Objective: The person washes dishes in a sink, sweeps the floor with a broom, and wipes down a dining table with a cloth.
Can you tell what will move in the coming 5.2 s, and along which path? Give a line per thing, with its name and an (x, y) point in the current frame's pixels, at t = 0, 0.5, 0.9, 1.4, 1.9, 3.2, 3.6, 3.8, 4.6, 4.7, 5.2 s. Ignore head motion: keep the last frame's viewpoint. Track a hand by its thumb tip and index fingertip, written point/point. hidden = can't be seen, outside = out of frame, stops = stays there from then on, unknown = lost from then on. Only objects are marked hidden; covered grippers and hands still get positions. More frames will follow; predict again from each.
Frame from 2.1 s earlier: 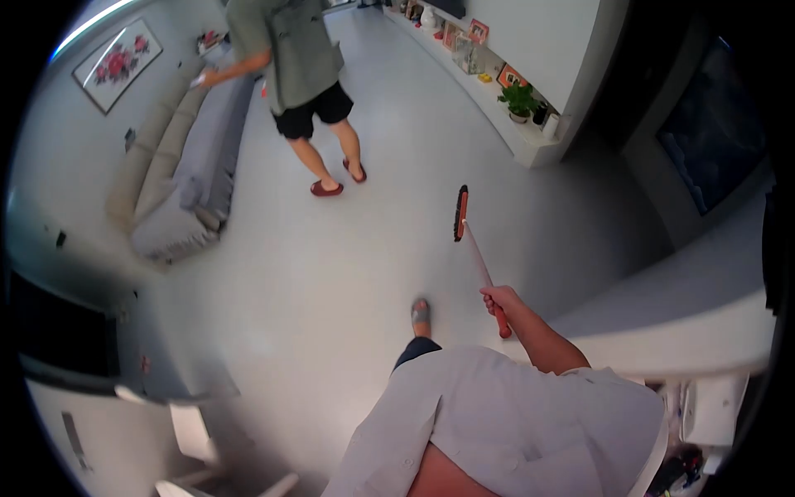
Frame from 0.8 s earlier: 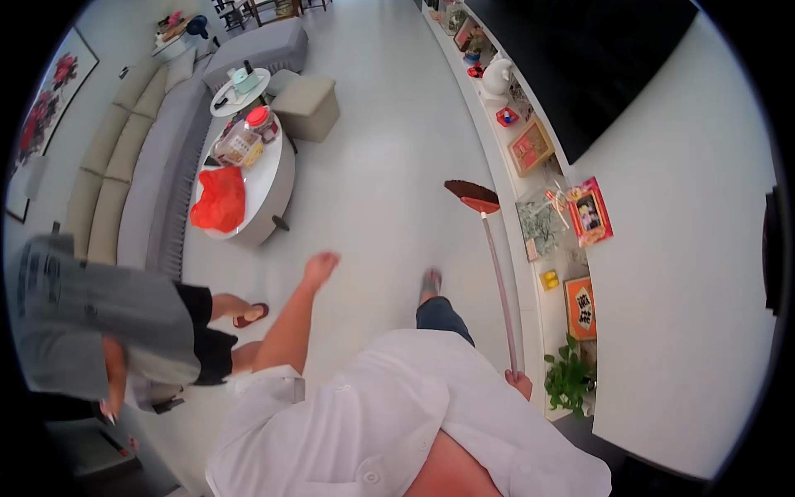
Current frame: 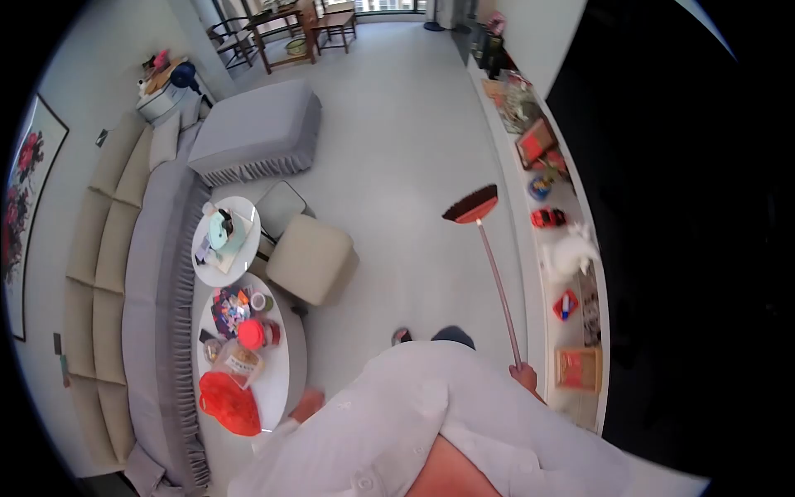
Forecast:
red broom with long handle: (496, 273) (445, 125) (415, 73) (391, 37) (374, 5) (370, 21) (381, 11) (386, 0) (402, 10) (404, 7) (428, 8)
left hand: (318, 379)/(318, 384) (322, 174)/(323, 180) (300, 130)/(297, 134) (316, 27)/(316, 31) (314, 31)/(310, 35) (326, 15)/(322, 16) (340, 7)/(336, 8) (350, 3)/(346, 5) outside stops
right hand: (511, 367)/(517, 371) (464, 158)/(468, 171) (429, 95)/(434, 104) (399, 45)/(401, 49) (373, 8)/(377, 10) (359, 15)/(364, 17) (363, 4)/(368, 6) (375, 2)/(380, 2) (387, 1)/(391, 4) outside/(392, 1) (421, 11)/(424, 12)

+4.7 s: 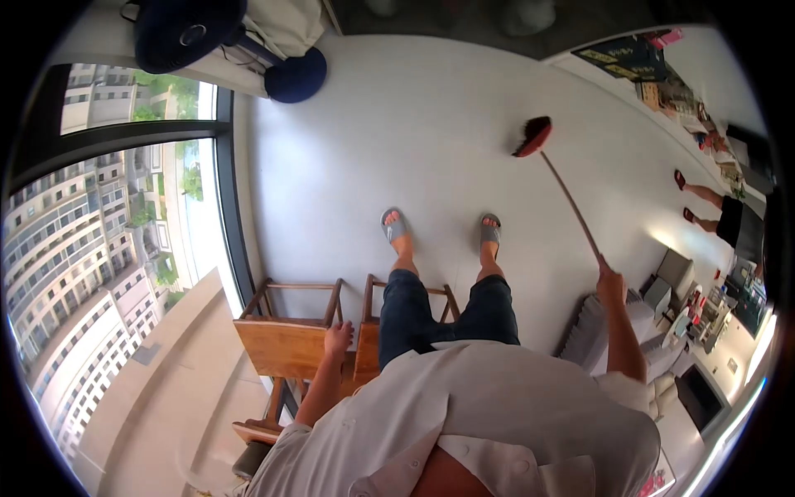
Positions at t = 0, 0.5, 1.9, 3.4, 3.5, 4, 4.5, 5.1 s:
red broom with long handle: (569, 199) (465, 90) (363, 219) (530, 252) (463, 273) (535, 289) (605, 307) (487, 332)
square wooden stool: (373, 329) (373, 329) (373, 329) (373, 329) (373, 329) (403, 338) (445, 267) (474, 227)
left hand: (349, 322)/(352, 329) (391, 335)/(396, 345) (355, 367)/(360, 373) (438, 369)/(447, 367) (431, 373)/(438, 374) (408, 374)/(402, 373) (459, 316)/(444, 317) (311, 380)/(315, 385)
right hand: (600, 268)/(596, 250) (523, 131)/(506, 117) (427, 258)/(416, 241) (587, 296)/(579, 285) (533, 299)/(521, 290) (587, 329)/(580, 319) (632, 345)/(631, 334) (559, 377)/(556, 366)

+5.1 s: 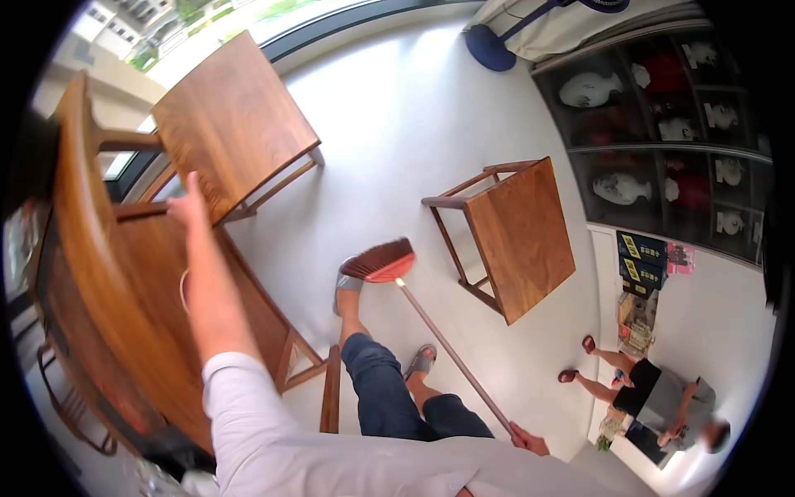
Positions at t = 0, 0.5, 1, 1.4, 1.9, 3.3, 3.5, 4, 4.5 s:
red broom with long handle: (445, 343) (422, 315) (416, 291) (277, 156) (472, 376) (387, 385) (435, 406) (542, 447) (512, 445)
square wooden stool: (236, 127) (271, 108) (381, 63) (446, 111) stops
left hand: (197, 175)/(182, 196) (250, 162)/(220, 158) (374, 103)/(337, 92) (289, 195)/(282, 184) (259, 422)/(212, 420) (248, 398)/(219, 392) (311, 420)/(301, 405) (415, 493)/(406, 492) outside
right hand: (513, 439)/(514, 424) (508, 408)/(505, 392) (483, 383)/(480, 363) (316, 233)/(317, 234) (505, 430)/(504, 408) (414, 414)/(405, 403) (459, 432)/(452, 422) (533, 482)/(538, 472) (520, 475)/(519, 464)

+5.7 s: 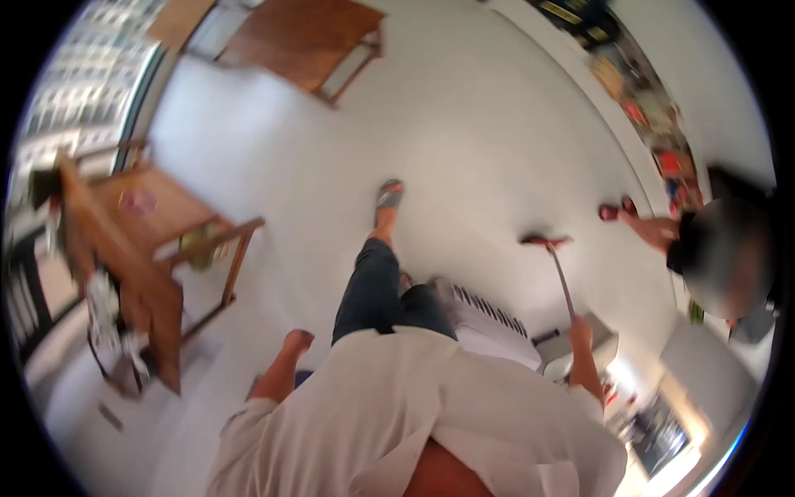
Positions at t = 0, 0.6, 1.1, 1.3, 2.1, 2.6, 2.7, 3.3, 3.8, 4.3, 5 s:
red broom with long handle: (563, 281) (329, 281) (409, 317) (404, 350) (401, 334) (350, 361) (343, 363) (250, 409) (133, 369) (111, 300) (112, 284)
left hand: (314, 337)/(311, 339) (289, 397)/(288, 397) (266, 421)/(266, 425) (272, 420)/(272, 424) (302, 448)/(303, 452) (295, 439)/(294, 440) (285, 438)/(286, 439) (198, 393)/(201, 392) (138, 393)/(135, 392) (87, 348)/(81, 348) (91, 316)/(90, 317)
right hand: (572, 323)/(572, 317) (388, 325)/(376, 311) (441, 372)/(439, 356) (439, 413)/(436, 398) (451, 376)/(443, 363) (412, 401)/(403, 391) (404, 399)/(394, 388) (279, 454)/(277, 445) (155, 394)/(151, 385) (124, 318)/(124, 311) (124, 316)/(124, 308)

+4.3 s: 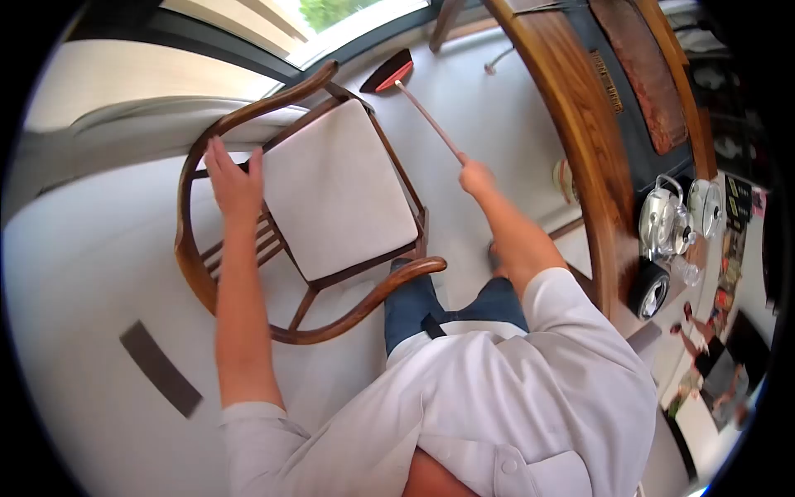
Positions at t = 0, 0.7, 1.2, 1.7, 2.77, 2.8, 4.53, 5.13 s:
red broom with long handle: (429, 118) (465, 100) (515, 223) (520, 115) (447, 158) (453, 168) (468, 282) (499, 302)
left hand: (258, 152)/(221, 142) (317, 96)/(290, 96) (317, 98)/(289, 96) (318, 97)/(290, 97) (373, 299)/(366, 293) (373, 298)/(366, 292) (342, 237)/(340, 226) (405, 279)/(381, 272)
right hand: (471, 175)/(465, 162) (499, 176)/(497, 163) (527, 305)/(531, 296) (528, 162)/(528, 169) (486, 201)/(482, 195) (495, 217)/(490, 207) (529, 335)/(523, 318) (537, 330)/(530, 318)

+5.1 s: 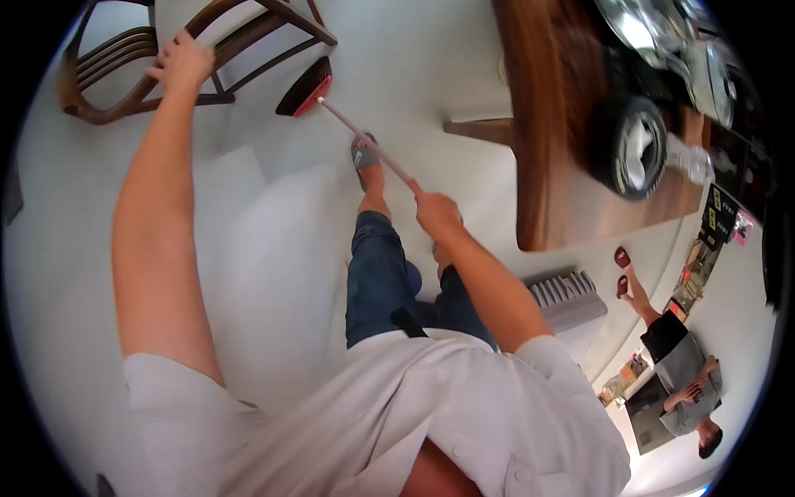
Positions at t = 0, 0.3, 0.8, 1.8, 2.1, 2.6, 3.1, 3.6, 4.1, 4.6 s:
red broom with long handle: (366, 140) (460, 208) (532, 291) (525, 297) (565, 297) (628, 324) (653, 279) (628, 347) (631, 364) (636, 374)
left hand: (208, 40)/(185, 31) (382, 124)/(364, 112) (586, 278)/(593, 265) (555, 247)/(598, 235) (545, 247)/(595, 233) (534, 349)/(525, 350) (622, 290)/(620, 285) (675, 243)/(673, 239) (684, 282)/(684, 277) (689, 303)/(690, 299)
right hand: (424, 205)/(415, 183) (508, 269)/(502, 248) (545, 353)/(546, 341) (539, 326)/(536, 317) (571, 325)/(570, 314) (620, 352)/(624, 342) (635, 305)/(639, 294) (620, 366)/(620, 361) (622, 381)/(622, 377) (629, 383)/(628, 383)

